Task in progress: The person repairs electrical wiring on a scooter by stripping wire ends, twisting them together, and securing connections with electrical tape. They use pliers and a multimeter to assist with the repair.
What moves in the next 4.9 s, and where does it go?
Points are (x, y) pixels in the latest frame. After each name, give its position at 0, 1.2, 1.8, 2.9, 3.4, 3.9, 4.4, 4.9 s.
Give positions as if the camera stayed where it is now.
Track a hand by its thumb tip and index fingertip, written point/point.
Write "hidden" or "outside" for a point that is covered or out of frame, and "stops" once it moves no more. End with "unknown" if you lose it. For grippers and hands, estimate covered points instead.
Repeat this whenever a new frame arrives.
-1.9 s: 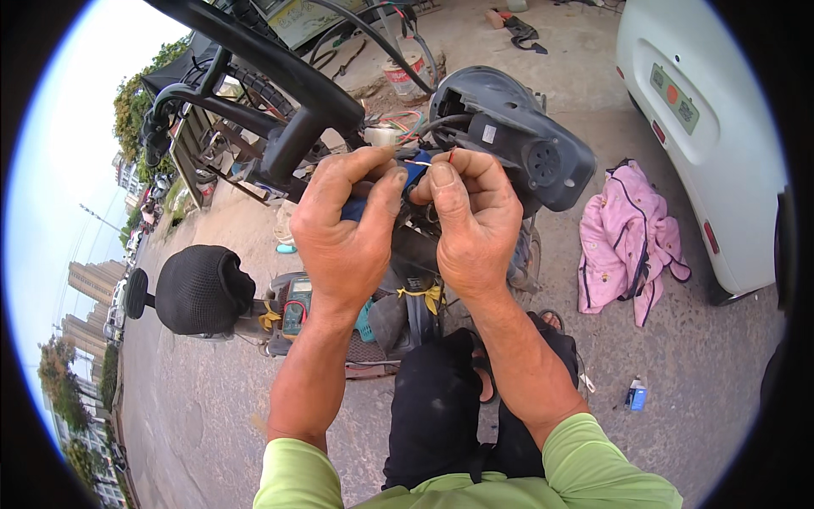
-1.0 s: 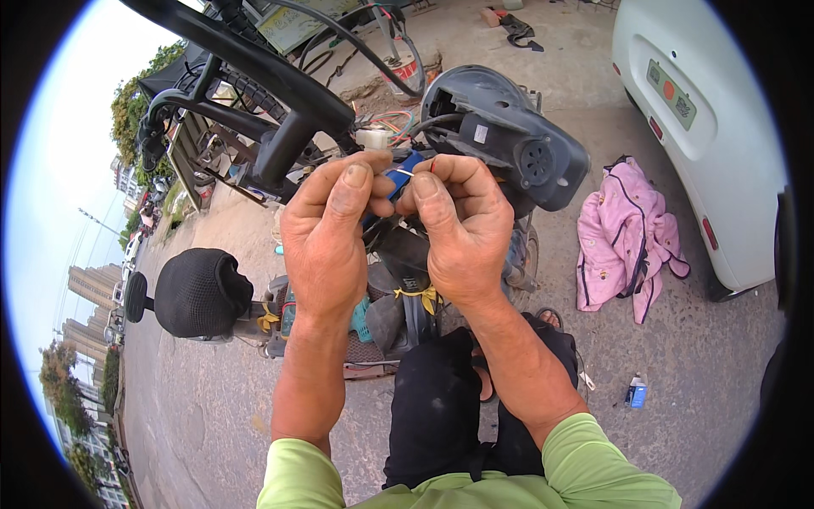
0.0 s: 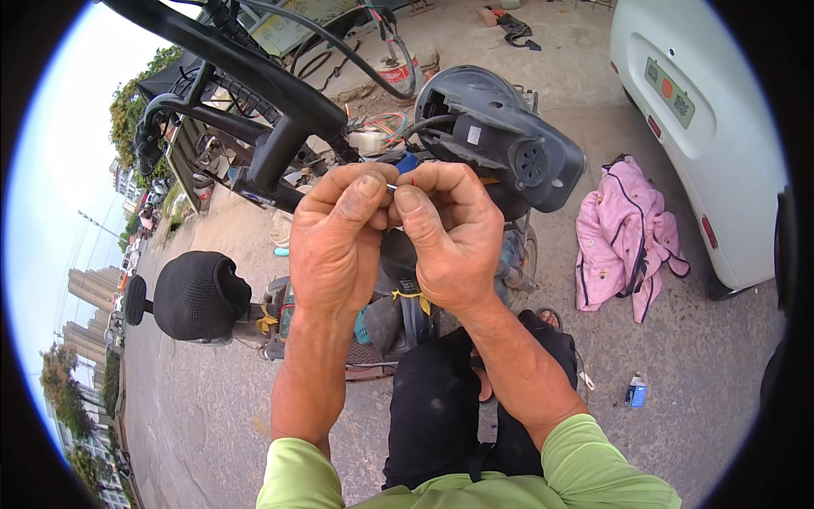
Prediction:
black cable with red and pale yellow wires: (396, 188) (400, 187) (418, 172) (406, 160) stops
left hand: (364, 181)/(383, 166) (365, 188)/(377, 176) (377, 172)/(371, 135) (369, 161)/(372, 133) stops
right hand: (396, 196)/(402, 186) (394, 199)/(400, 188) (411, 184)/(421, 178) (405, 173)/(420, 164) (404, 174)/(418, 163) (404, 172)/(411, 157) stops

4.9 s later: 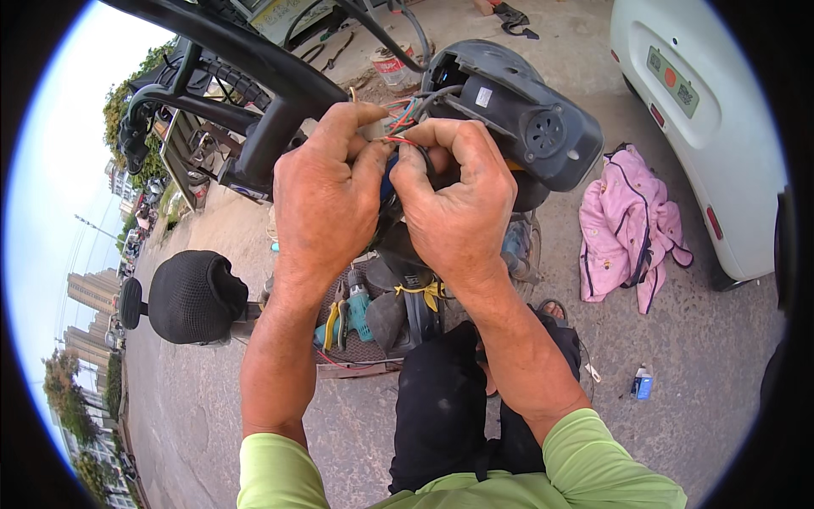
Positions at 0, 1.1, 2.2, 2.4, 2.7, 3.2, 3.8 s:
right hand: (410, 154)/(417, 136) (396, 162)/(404, 144) (409, 149)/(404, 140) (412, 146)/(403, 140) (417, 154)/(401, 142) (411, 156)/(401, 141) (406, 148)/(401, 157)

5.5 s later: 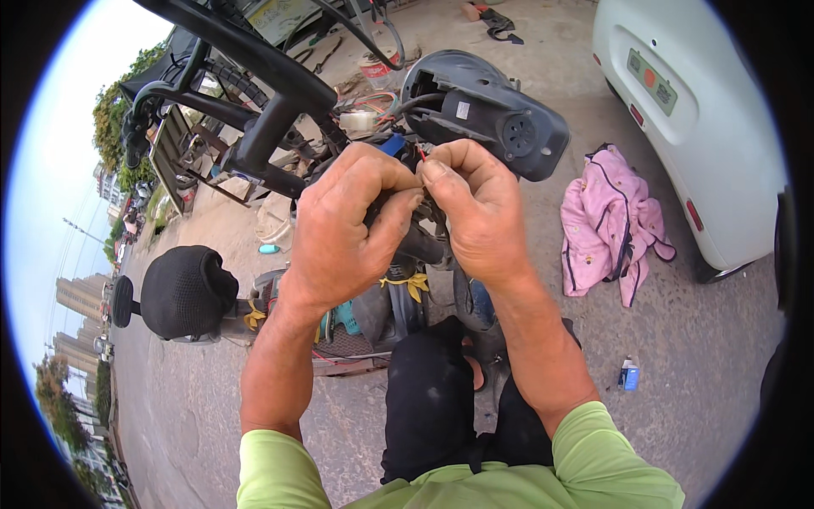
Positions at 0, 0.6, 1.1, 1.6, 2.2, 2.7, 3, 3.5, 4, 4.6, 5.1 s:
black cable with red and pale yellow wires: (425, 168) (447, 197) (407, 220) (411, 233) (422, 228) (392, 202) (381, 205) (378, 220) (390, 220) (379, 230) (380, 219)
left hand: (409, 195)/(406, 185) (441, 257)/(445, 250) (383, 220)/(377, 210) (386, 226)/(370, 211) (403, 270)/(397, 262) (355, 215)/(333, 202) (358, 222)/(343, 183) (353, 250)/(348, 246) (356, 264)/(350, 260) (315, 267)/(308, 252) (337, 325)/(316, 318)
right hand: (427, 166)/(425, 170) (445, 151)/(432, 162) (406, 189)/(399, 196) (404, 214)/(394, 222) (426, 170)/(415, 175) (404, 197)/(405, 176) (384, 222)/(390, 213) (370, 228)/(374, 224) (394, 202)/(387, 203) (371, 244)/(370, 239) (374, 228)/(373, 225)

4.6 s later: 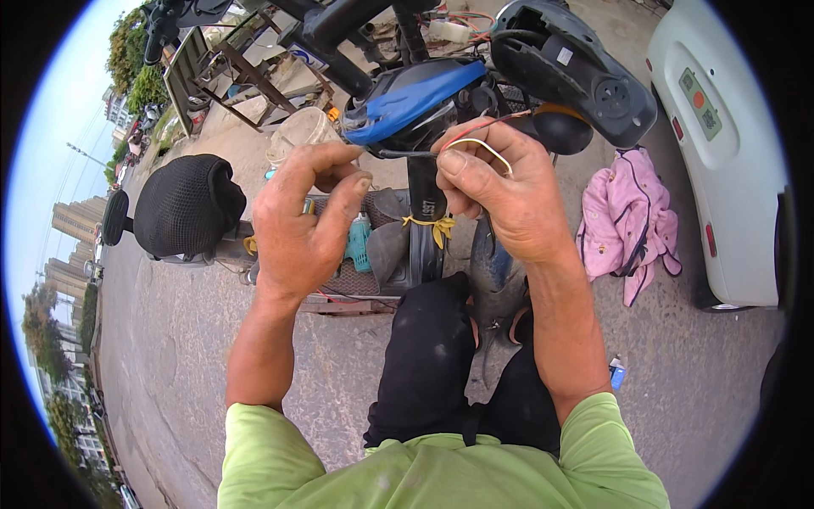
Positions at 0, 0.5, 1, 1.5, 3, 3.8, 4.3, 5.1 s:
black cable with red and pale yellow wires: (452, 148) (454, 137) (444, 132) (420, 152) (409, 179) (428, 157) (423, 138) (421, 140)
yellow-handled pliers: hidden (335, 237) (330, 240) (359, 247) (386, 223) (321, 236) (334, 235) hidden
left hand: (356, 180)/(351, 161) (344, 259)/(322, 249) (331, 245)/(326, 247) (370, 298)/(377, 276) (409, 272)/(404, 267) (333, 256)/(317, 249) (340, 258)/(326, 243) (387, 185)/(374, 157)
right hand: (441, 160)/(435, 156) (447, 144)/(441, 142) (438, 140)/(435, 139) (409, 155)/(405, 150) (407, 186)/(408, 177) (431, 158)/(415, 146) (427, 143)/(421, 142) (425, 146)/(426, 151)

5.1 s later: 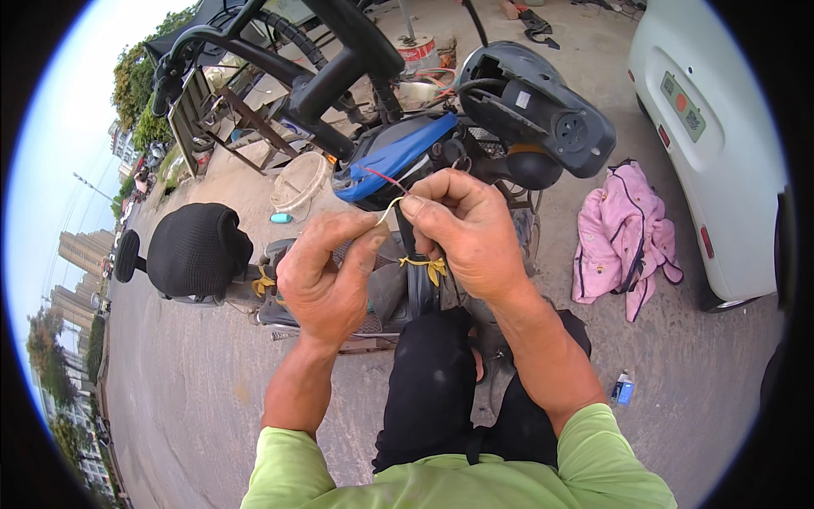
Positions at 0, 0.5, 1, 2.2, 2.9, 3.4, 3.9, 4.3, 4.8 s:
black cable with red and pale yellow wires: (402, 196) (418, 211) (435, 194) (480, 153) (470, 143) (464, 143) stops
left hand: (376, 237)/(362, 214) (386, 212)/(380, 217) (387, 185)/(386, 196) (424, 109)/(426, 79) (420, 115)/(417, 84) (419, 116)/(418, 86) unknown
right hand: (405, 202)/(408, 205) (430, 202)/(412, 199) (448, 186)/(436, 179) (490, 138)/(480, 144) (458, 140)/(473, 145) (448, 128)/(458, 132) (440, 128)/(457, 130) (438, 130)/(453, 125) (447, 123)/(458, 121)

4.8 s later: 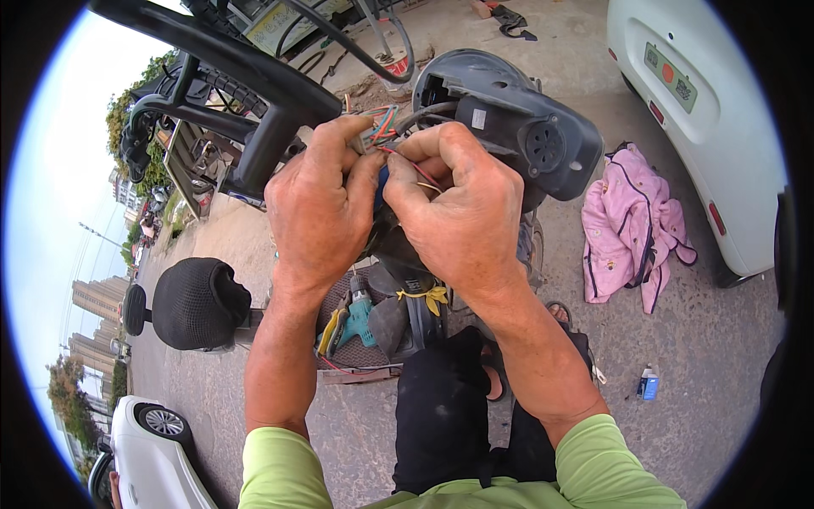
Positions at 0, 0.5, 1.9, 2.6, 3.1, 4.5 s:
right hand: (402, 160)/(413, 156) (405, 159)/(415, 155) (392, 169)/(402, 156) (391, 164)/(403, 153) (389, 159)/(398, 151) (385, 161)/(402, 153)

